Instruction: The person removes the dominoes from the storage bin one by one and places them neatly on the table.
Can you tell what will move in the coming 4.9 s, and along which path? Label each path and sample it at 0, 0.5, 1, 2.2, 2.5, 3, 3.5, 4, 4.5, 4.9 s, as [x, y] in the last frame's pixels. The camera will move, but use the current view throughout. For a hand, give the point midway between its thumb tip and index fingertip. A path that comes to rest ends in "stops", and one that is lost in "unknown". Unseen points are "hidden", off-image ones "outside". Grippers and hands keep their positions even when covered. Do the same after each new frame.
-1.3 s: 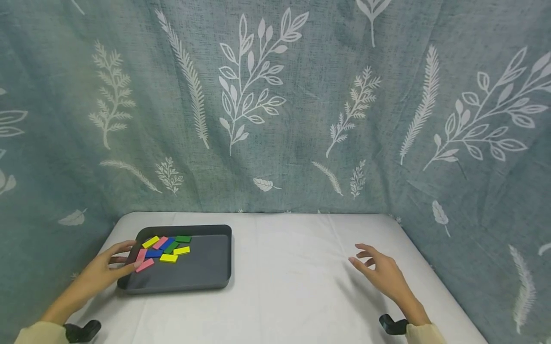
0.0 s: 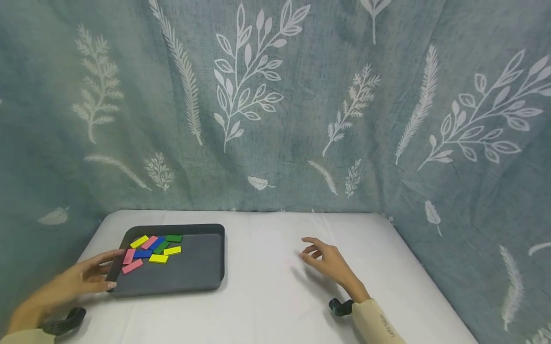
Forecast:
right hand: [306, 245] [289, 240] [258, 236] [204, 234] [195, 238] [187, 246] [188, 250] [186, 254] [183, 253] [189, 246]

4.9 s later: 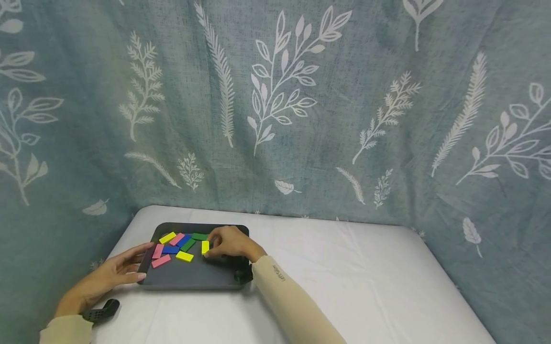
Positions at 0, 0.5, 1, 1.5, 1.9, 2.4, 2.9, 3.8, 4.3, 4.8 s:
yellow domino: [206, 247] [231, 238] [254, 233] [277, 236] [289, 239] stops
right hand: [215, 245] [239, 238] [262, 233] [284, 235] [295, 238] [296, 238] [297, 239] [270, 225] [247, 225] [231, 230]

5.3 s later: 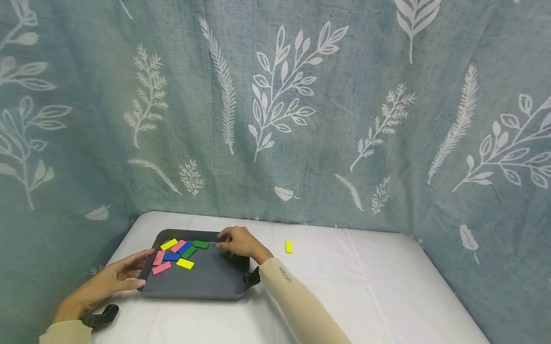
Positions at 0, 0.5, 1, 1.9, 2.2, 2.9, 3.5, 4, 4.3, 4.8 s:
green domino: [201, 245] [201, 245] [201, 246] [200, 249] [199, 252] [207, 246] [232, 241] [252, 237] [264, 236] [284, 240]
right hand: [226, 239] [221, 249] [217, 249] [208, 247] [208, 249] [216, 244] [240, 240] [260, 237] [272, 235] [290, 238]

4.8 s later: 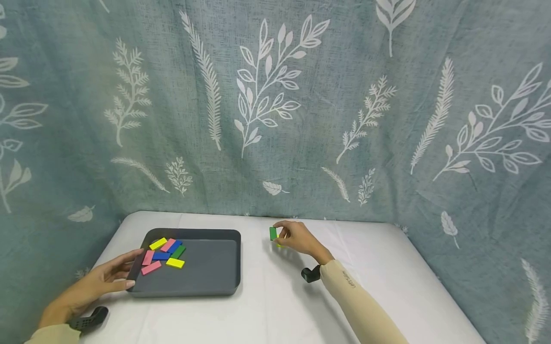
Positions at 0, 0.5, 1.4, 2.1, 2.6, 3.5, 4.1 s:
green domino: [273, 234] [285, 239] [291, 240] stops
right hand: [280, 232] [293, 237] [298, 238] [297, 235] [282, 227] [237, 226] [214, 231]

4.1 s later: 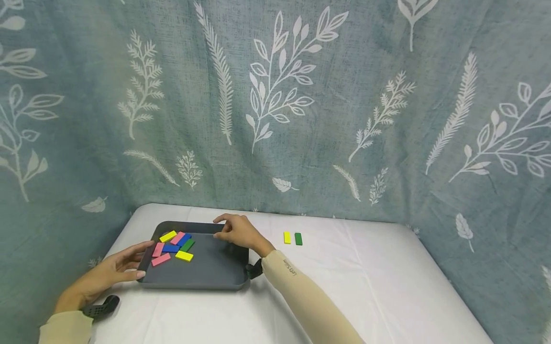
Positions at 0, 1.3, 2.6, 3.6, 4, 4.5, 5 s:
green domino: [188, 246] [187, 246] [192, 249] [208, 240] [228, 234] [255, 231] [281, 233]
right hand: [223, 226] [201, 241] [205, 249] [216, 237] [236, 232] [262, 230] [286, 230]

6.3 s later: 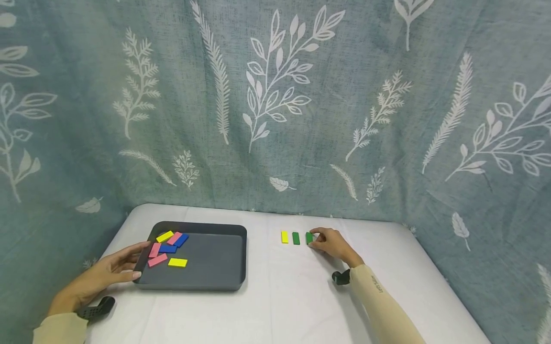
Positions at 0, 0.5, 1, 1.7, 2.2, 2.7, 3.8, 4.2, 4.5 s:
right hand: [314, 236] [314, 236] [314, 233] [282, 221] [259, 222] [234, 227] [193, 256] [186, 261] [184, 263]

